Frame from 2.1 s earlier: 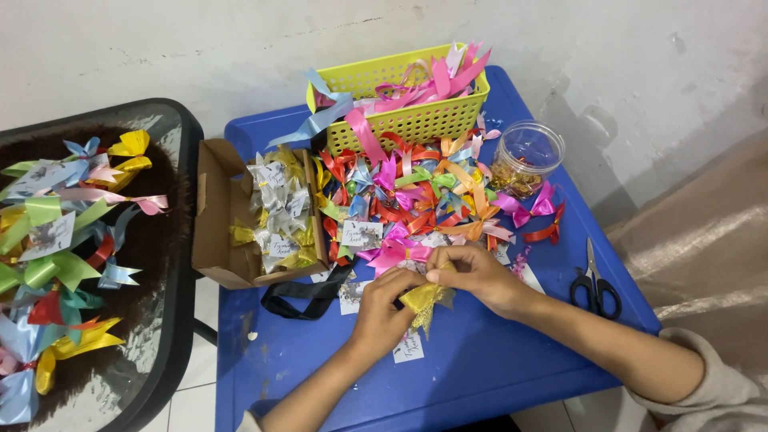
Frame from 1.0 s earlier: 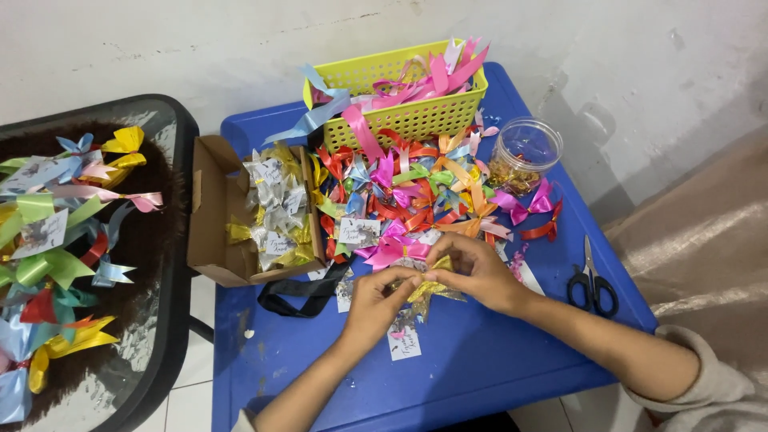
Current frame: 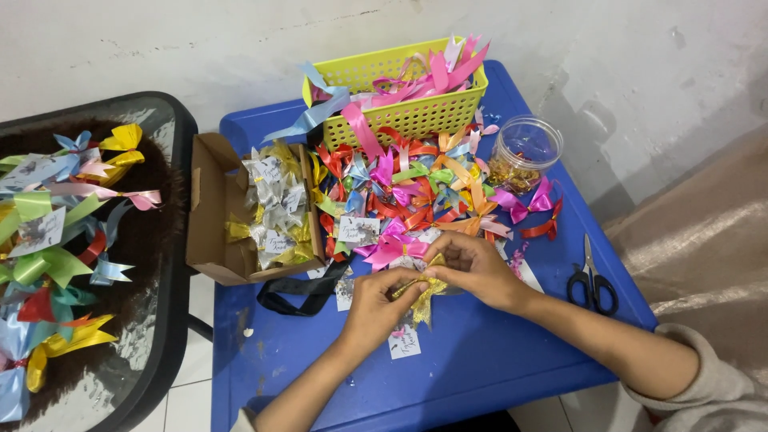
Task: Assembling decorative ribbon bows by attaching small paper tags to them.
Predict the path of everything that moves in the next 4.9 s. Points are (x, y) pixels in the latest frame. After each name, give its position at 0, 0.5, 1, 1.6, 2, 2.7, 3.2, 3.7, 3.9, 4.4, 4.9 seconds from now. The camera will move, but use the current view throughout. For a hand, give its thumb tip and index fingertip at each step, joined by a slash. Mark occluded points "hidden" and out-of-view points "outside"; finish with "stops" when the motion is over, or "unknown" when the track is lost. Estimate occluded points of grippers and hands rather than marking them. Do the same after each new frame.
clear plastic jar of twist ties: (522, 156) (522, 156) (522, 156) (522, 156) (522, 156) (522, 156) (522, 156) (522, 156) (522, 156) (508, 157) (507, 161)
left hand: (424, 287)/(430, 280) (413, 270)/(414, 266) (420, 278)/(420, 274) (419, 276)/(419, 273) (421, 277)/(419, 276) (420, 278)/(417, 279) (416, 275)/(415, 275) stops
right hand: (426, 272)/(424, 257) (427, 279)/(422, 240) (424, 278)/(417, 253) (426, 276)/(421, 246) (426, 278)/(422, 247) (428, 277)/(421, 249) (438, 242)/(436, 213) (510, 170)/(518, 158) (518, 170)/(537, 171) (504, 176)/(514, 175) (493, 190)/(505, 181)

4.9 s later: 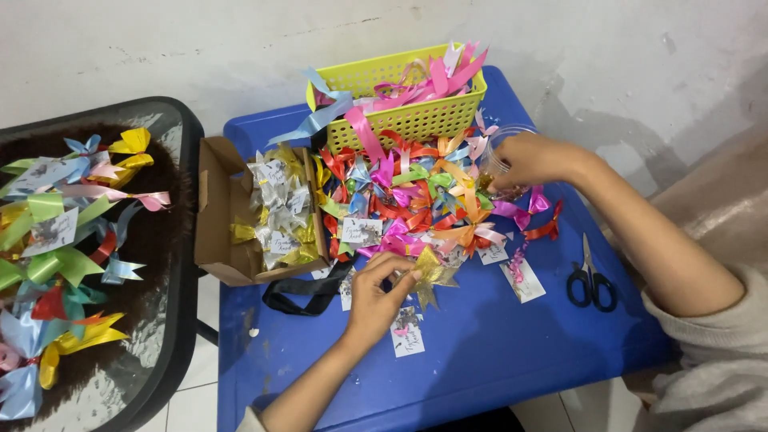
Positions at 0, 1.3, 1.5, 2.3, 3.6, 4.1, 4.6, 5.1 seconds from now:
gold ribbon bow: (428, 272) (428, 272) (427, 273) (432, 277) (443, 282) stops
left hand: (420, 273)/(419, 271) (421, 273)/(419, 272) (421, 273)/(419, 272) (424, 275)/(421, 273) (434, 283)/(435, 281) stops
right hand: (494, 190)/(505, 182) (504, 165)/(498, 162) (500, 166)/(496, 162) (502, 163)/(498, 153) (432, 274)/(432, 266) (428, 277)/(439, 269) (442, 265)/(438, 257) (444, 254)/(442, 248)

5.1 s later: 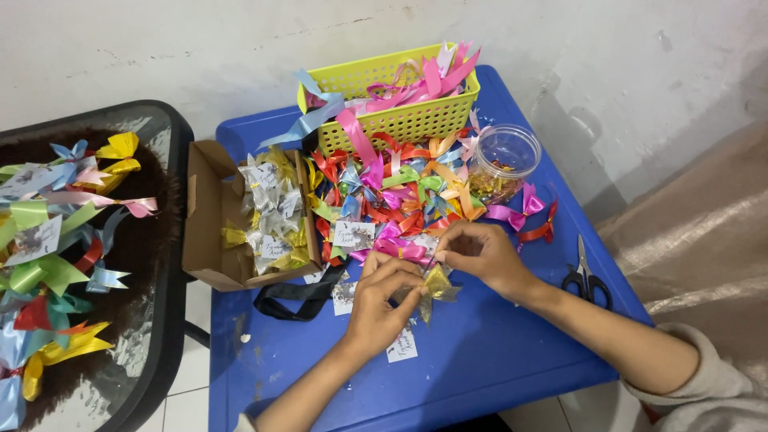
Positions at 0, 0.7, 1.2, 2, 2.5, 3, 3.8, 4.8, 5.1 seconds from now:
right hand: (435, 258)/(433, 252) (435, 254)/(438, 249) (445, 267)/(445, 251) (451, 279)/(451, 274) (455, 284)/(460, 281) (448, 259)/(450, 254) (442, 255)/(453, 244) (438, 256)/(438, 249) (426, 270)/(416, 257)

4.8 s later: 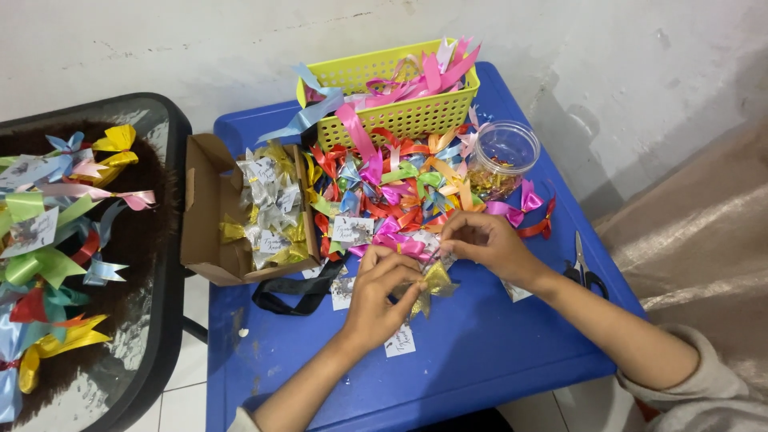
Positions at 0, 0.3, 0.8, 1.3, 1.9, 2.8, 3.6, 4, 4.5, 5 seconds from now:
gold ribbon bow: (433, 282) (429, 278) (422, 271) (397, 256) (412, 261) (417, 269) (415, 266) (413, 266) (414, 266) (408, 264)
left hand: (426, 283)/(424, 283) (421, 280)/(418, 279) (414, 273)/(411, 270) (388, 255)/(386, 250) (406, 263)/(404, 258) (417, 276)/(416, 261) (408, 267)/(408, 256) (406, 265)/(405, 255) (408, 269)/(407, 261) (404, 262)/(401, 250)
right hand: (437, 252)/(437, 245) (425, 266)/(415, 253) (437, 243)/(437, 239) (431, 263)/(428, 259) (423, 282)/(418, 269) (420, 276)/(422, 268) (423, 279)/(421, 273) (421, 277)/(419, 275) (421, 276)/(422, 273) (422, 275)/(419, 267)

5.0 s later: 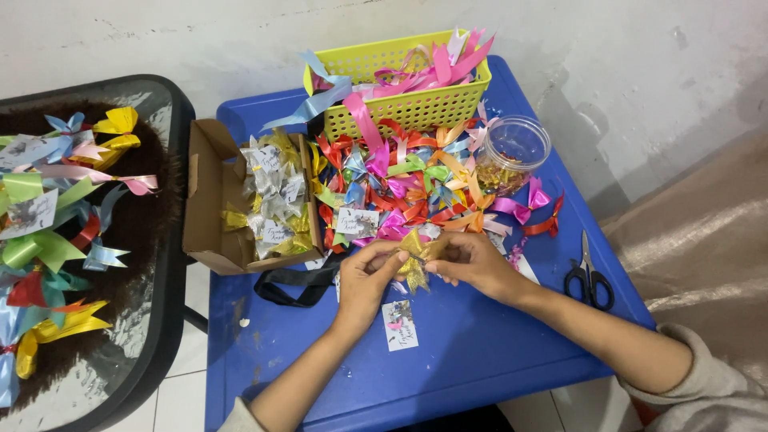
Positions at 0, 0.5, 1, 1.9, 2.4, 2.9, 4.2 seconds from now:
gold ribbon bow: (414, 258) (411, 255) (416, 263) (426, 268) (427, 268) (426, 266) (421, 274)
left hand: (410, 255)/(408, 243) (403, 251)/(401, 239) (414, 261)/(412, 248) (419, 265)/(421, 255) (420, 266)/(422, 256) (423, 268)/(408, 246) (426, 269)/(425, 260)
right hand: (428, 269)/(425, 261) (437, 237)/(427, 257) (428, 271)/(426, 265) (428, 273)/(428, 258) (431, 275)/(431, 258) (429, 272)/(431, 252) (428, 266)/(423, 262)

